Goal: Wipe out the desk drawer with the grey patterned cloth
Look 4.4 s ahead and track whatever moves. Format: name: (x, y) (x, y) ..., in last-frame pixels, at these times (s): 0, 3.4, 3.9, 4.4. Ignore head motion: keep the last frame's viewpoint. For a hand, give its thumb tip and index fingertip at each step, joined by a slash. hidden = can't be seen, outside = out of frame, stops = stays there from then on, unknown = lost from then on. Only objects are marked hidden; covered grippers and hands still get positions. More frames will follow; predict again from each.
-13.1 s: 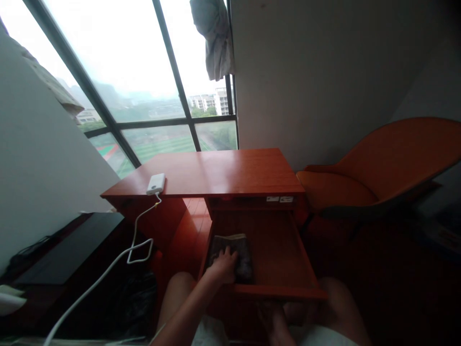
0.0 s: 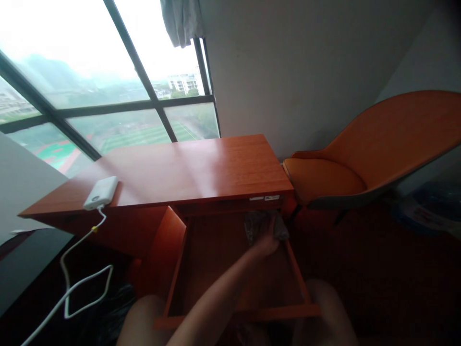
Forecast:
grey patterned cloth: (265, 227) (271, 304) (201, 306) (203, 289)
left hand: (277, 241)/(275, 215) outside/(276, 313) (187, 336)/(199, 310) (198, 302)/(205, 292)

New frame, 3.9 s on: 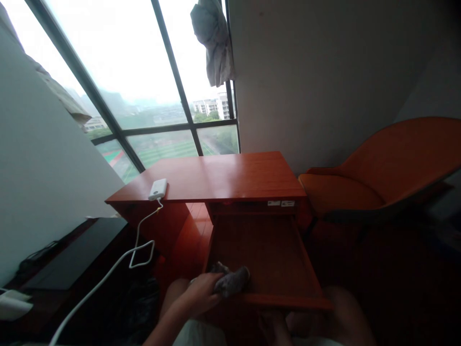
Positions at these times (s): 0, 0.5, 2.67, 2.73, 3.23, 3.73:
grey patterned cloth: (229, 280) (231, 266) (234, 223) (234, 223) (229, 230) (225, 253)
left hand: (220, 298)/(227, 284) (228, 274)/(233, 269) (235, 222)/(233, 213) (234, 222)/(233, 213) (229, 238)/(229, 222) (225, 272)/(227, 249)

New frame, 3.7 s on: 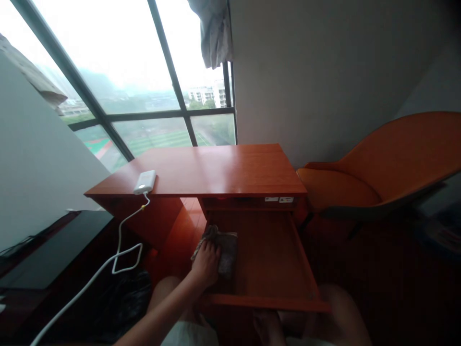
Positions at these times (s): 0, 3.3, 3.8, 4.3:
grey patterned cloth: (218, 251) (217, 259) (223, 223) (225, 221)
left hand: (217, 271)/(220, 246) (214, 255)/(217, 250) (222, 219)/(224, 211) (223, 220)/(225, 214)
right hand: (257, 311)/(262, 308) (256, 307)/(262, 310) (256, 306)/(263, 311) (260, 300)/(263, 306)

